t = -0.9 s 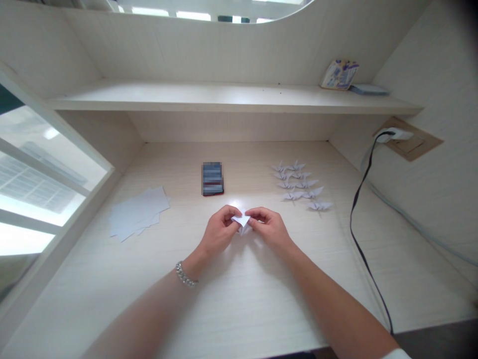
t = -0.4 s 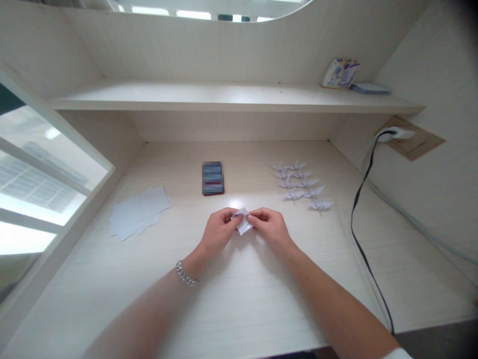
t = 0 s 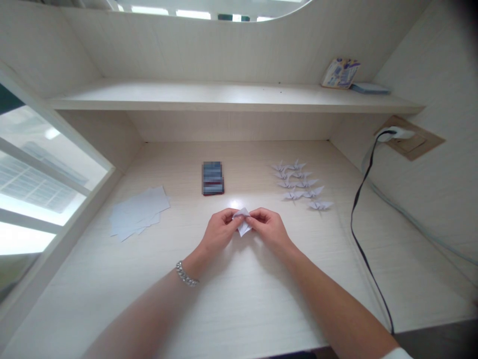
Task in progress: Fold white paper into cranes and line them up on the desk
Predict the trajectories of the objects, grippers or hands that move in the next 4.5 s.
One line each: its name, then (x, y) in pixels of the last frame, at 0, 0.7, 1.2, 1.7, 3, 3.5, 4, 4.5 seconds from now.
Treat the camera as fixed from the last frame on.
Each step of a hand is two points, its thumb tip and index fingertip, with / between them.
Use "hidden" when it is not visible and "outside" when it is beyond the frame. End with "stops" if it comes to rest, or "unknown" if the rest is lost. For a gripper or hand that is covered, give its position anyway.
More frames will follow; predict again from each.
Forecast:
left hand: (244, 218)/(246, 218) (250, 232)/(247, 213) (249, 224)/(248, 213) (248, 224)/(247, 213) (248, 224)/(246, 213) (248, 225)/(246, 214) (249, 226)/(246, 214) (250, 236)/(246, 213)

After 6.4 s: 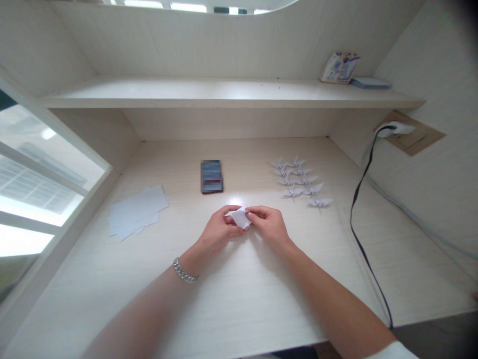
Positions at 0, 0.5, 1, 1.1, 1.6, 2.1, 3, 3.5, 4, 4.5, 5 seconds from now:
left hand: (248, 233)/(243, 210) (246, 233)/(245, 212) (242, 219)/(243, 210) (239, 216)/(242, 209) (240, 215)/(244, 212) (242, 220)/(243, 218) (240, 218)/(243, 212) (242, 216)/(246, 213) (245, 219)/(247, 218) stops

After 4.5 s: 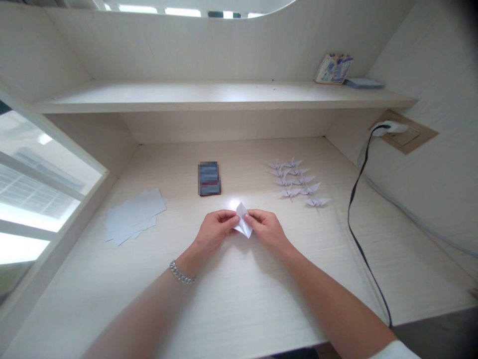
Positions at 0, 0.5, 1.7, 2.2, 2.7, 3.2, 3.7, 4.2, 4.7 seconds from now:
partly folded white origami paper: (243, 220) (243, 224) (243, 241) (244, 241) (243, 240) (243, 238) (241, 229) (242, 222) (244, 220)
left hand: (239, 219)/(242, 218) (241, 221)/(242, 220) (243, 239)/(242, 241) (245, 235)/(244, 237) (245, 234)/(244, 237) (245, 232)/(243, 236) (243, 221)/(245, 225) (244, 222)/(243, 214) (246, 224)/(242, 212)
right hand: (246, 217)/(237, 216) (244, 218)/(237, 217) (248, 222)/(247, 216) stops

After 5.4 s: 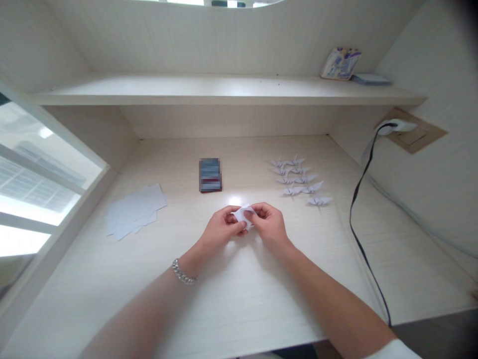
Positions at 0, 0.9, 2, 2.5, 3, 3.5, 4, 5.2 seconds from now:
partly folded white origami paper: (243, 216) (244, 222) (241, 226) (241, 218) (245, 214) (248, 216) (249, 215) (246, 219)
left hand: (249, 224)/(247, 212) (241, 216)/(242, 214) (237, 219)/(241, 217) (245, 219)/(243, 215) (246, 222)/(242, 229) (241, 216)/(241, 222) (242, 215)/(243, 220) (241, 215)/(240, 224)

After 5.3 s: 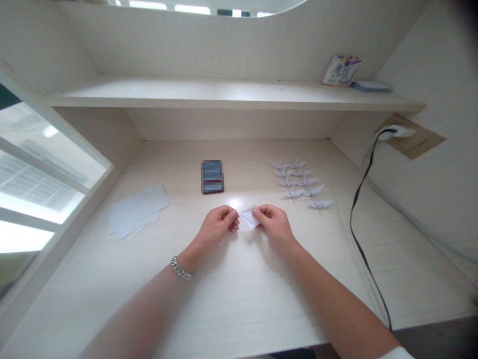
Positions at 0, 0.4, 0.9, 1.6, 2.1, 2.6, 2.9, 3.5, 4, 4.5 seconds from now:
partly folded white origami paper: (249, 219) (244, 216) (242, 215) (241, 217) (243, 213) (242, 212) (245, 211) (242, 212) (242, 212) (238, 223)
left hand: (239, 212)/(238, 220) (242, 214)/(240, 216) (242, 213)/(241, 212) (242, 212)/(240, 212) (242, 215)/(242, 211) (236, 212)/(240, 208) (237, 212)/(241, 206) (236, 213)/(238, 203) (239, 214)/(238, 200) (246, 226)/(245, 216)
right hand: (254, 211)/(252, 214) (250, 214)/(248, 216) (248, 217)/(244, 217) (247, 217)/(243, 217) (251, 218)/(245, 214) (253, 215)/(247, 211) (255, 210)/(251, 205) (251, 212)/(250, 207) (254, 212)/(250, 207) (249, 221)/(245, 216)

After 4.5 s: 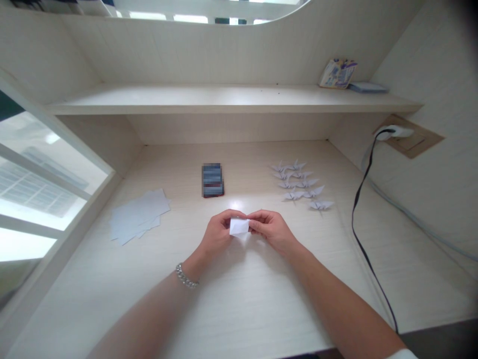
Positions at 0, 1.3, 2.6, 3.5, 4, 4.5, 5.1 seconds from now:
left hand: (248, 229)/(246, 219) (235, 221)/(235, 214) (243, 226)/(247, 212) (246, 217)/(245, 215) (247, 222)/(247, 217) (246, 223)/(246, 213) (246, 227)/(246, 211)

